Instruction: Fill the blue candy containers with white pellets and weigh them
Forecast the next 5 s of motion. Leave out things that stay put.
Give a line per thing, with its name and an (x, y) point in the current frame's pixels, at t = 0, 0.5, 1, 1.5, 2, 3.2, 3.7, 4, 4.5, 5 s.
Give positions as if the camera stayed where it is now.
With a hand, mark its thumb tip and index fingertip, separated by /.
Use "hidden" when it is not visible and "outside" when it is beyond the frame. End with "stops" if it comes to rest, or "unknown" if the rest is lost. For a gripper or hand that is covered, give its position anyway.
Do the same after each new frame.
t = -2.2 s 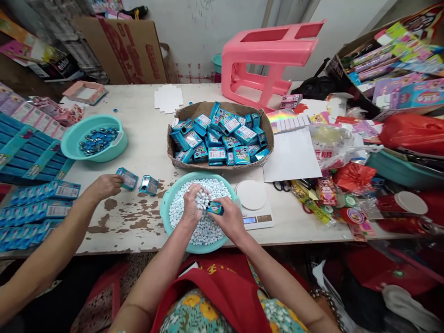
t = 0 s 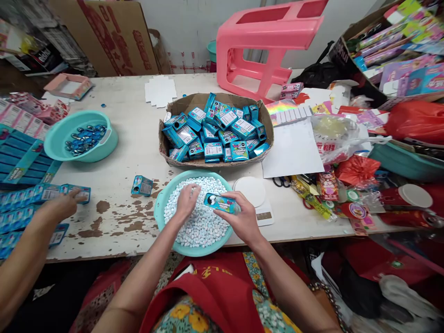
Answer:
blue candy container: (219, 203) (225, 205) (214, 210) (215, 205) (215, 206) (261, 185) (257, 185) (256, 189) stops
blue candy container: (214, 151) (214, 151) (214, 151) (214, 151) (214, 151) (214, 151) (214, 151) (216, 151) (213, 153) (215, 188)
left hand: (198, 188)/(199, 187) (205, 193)/(204, 197) (194, 180)/(196, 189) (197, 177)/(200, 187) (202, 177)/(204, 187) (215, 156)/(220, 141) (206, 156)/(210, 153) (214, 159)/(213, 145) (222, 165)/(223, 146) (213, 191)/(217, 190)
right hand: (216, 211)/(221, 197) (222, 210)/(226, 200) (208, 212)/(211, 202) (209, 211)/(212, 200) (211, 210)/(212, 199) (265, 189)/(275, 180) (270, 192)/(270, 185) (249, 197)/(249, 192) (253, 193)/(253, 187) (234, 203)/(241, 188)

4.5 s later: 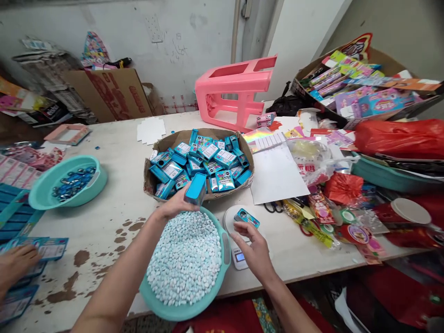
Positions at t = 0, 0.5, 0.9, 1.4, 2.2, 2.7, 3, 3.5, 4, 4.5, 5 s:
blue candy container: (196, 190) (199, 228) (214, 260) (292, 254) (192, 256) (192, 255) (195, 254) (197, 248) (197, 251) (215, 259) (193, 257)
left hand: (199, 205)/(201, 184) (192, 235)/(197, 234) (202, 261)/(210, 266) (183, 237)/(176, 231) (159, 234)/(163, 239) (160, 228)/(165, 236) (165, 228)/(168, 235) (168, 224)/(178, 232) (154, 227)/(171, 242) (200, 238)/(198, 236) (163, 236)/(166, 239)
right hand: (234, 234)/(234, 225) (212, 249)/(221, 229) (207, 293)/(209, 261) (295, 255)/(303, 249) (176, 269)/(182, 252) (177, 266)/(185, 249) (180, 266)/(187, 248) (184, 263)/(192, 245) (187, 266)/(194, 247) (204, 268)/(212, 250) (182, 268)/(189, 251)

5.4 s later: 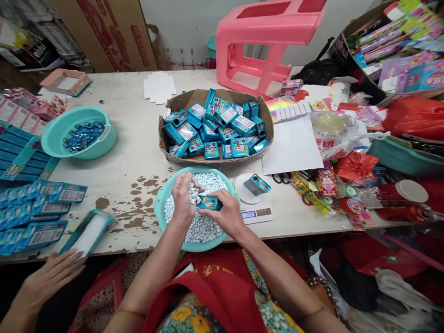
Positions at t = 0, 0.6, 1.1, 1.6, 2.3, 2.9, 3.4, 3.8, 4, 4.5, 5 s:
blue candy container: (257, 185) (257, 185) (257, 185) (257, 185) (259, 181) (214, 193) (260, 184) stops
blue candy container: (209, 203) (210, 201) (212, 200) (301, 208) (296, 205) stops
blue candy container: (174, 134) (174, 134) (174, 134) (174, 134) (174, 134) (174, 134) (174, 134) (174, 134) (176, 130) (215, 178) (209, 230)
left hand: (190, 175)/(191, 180) (197, 173)/(197, 182) (209, 172)/(206, 181) (208, 189)/(206, 188) (201, 173)/(199, 183) (200, 158)/(203, 171) (187, 153)/(181, 149) (189, 151)/(185, 148) (187, 145)/(182, 141) (219, 193)/(216, 181) (206, 187)/(200, 182)
right hand: (199, 211)/(206, 198) (203, 208)/(210, 194) (206, 206)/(211, 193) (304, 209)/(315, 206) (257, 181)/(263, 174) (212, 196)/(214, 184) (258, 181)/(264, 177) (267, 190)/(275, 182) (270, 193)/(275, 185) (232, 199)/(247, 180) (208, 239)/(213, 231)

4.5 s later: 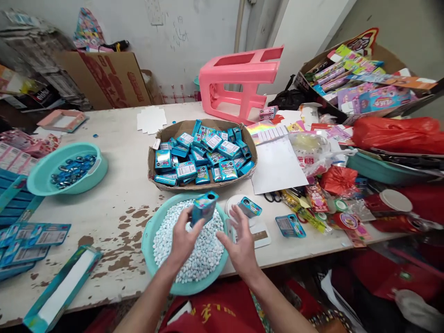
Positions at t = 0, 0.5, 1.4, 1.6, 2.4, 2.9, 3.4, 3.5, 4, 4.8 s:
blue candy container: (204, 207) (200, 268) (194, 235) (198, 230) (200, 229) (205, 232) (209, 226) (210, 228) (206, 229) (227, 228)
left hand: (206, 225)/(204, 211) (198, 215)/(192, 209) (174, 209)/(173, 212) (176, 206)/(175, 206) (183, 203)/(185, 212) (189, 204)/(193, 211) (195, 202)/(199, 207) (195, 201)/(198, 206) (193, 202)/(197, 205) (211, 220)/(209, 220)
right hand: (219, 232)/(234, 208) (196, 282)/(203, 269) (187, 241)/(189, 226) (188, 239)/(191, 223) (193, 239)/(196, 223) (196, 238)/(198, 222) (201, 235)/(204, 219) (202, 234)/(205, 218) (201, 236)/(204, 220) (221, 235)/(226, 219)

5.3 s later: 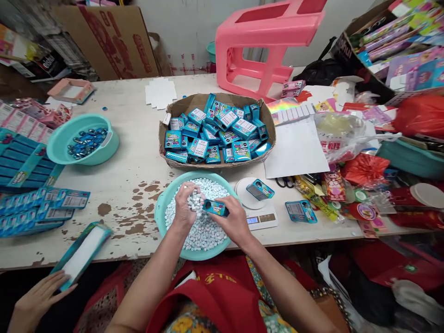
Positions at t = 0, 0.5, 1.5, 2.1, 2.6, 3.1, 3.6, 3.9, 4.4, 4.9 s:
blue candy container: (259, 190) (259, 190) (259, 190) (259, 190) (259, 190) (264, 190) (234, 189) (233, 205) (227, 207) (244, 217)
blue candy container: (216, 207) (214, 208) (211, 205) (212, 205) (263, 241) (289, 223) (260, 189) stops
left hand: (195, 186)/(195, 190) (198, 179)/(195, 185) (205, 181)/(197, 179) (217, 179)/(211, 184) (207, 193)/(208, 193) (267, 189)/(271, 180) (241, 190)/(236, 177) (204, 182)/(218, 184) (212, 196)/(212, 192) (214, 195)/(215, 195)
right hand: (212, 213)/(214, 202) (209, 213)/(210, 200) (210, 213)/(213, 199) (213, 213)/(217, 198) (273, 247)/(276, 232) (298, 222)/(302, 215) (262, 194)/(272, 179) (230, 210)/(234, 200) (223, 214)/(228, 206) (249, 224)/(251, 210)

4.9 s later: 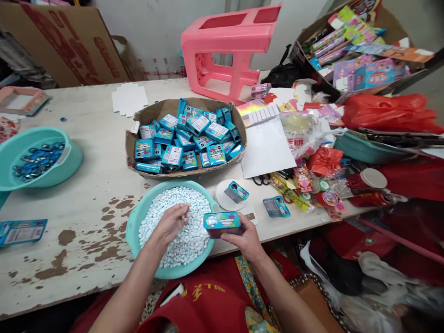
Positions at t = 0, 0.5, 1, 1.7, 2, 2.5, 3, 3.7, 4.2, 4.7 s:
blue candy container: (222, 224) (288, 216) (280, 217) (285, 219) (287, 220) (282, 222) (289, 224) (287, 219) (291, 219) (277, 217)
left hand: (188, 206)/(189, 205) (188, 210)/(186, 208) (226, 190)/(225, 192) (240, 184)/(244, 183) (243, 178)/(240, 175) (223, 194)/(226, 194) (240, 183)/(244, 182) (227, 186)/(225, 186) (194, 211)/(193, 207) (190, 193)/(191, 198)
right hand: (220, 234)/(224, 218) (284, 223)/(291, 214) (280, 223)/(285, 212) (289, 223)/(293, 214) (290, 224)/(295, 216) (287, 228)/(291, 219) (294, 228)/(298, 220) (288, 223)/(294, 216) (290, 221)/(296, 215) (277, 220)/(282, 212)

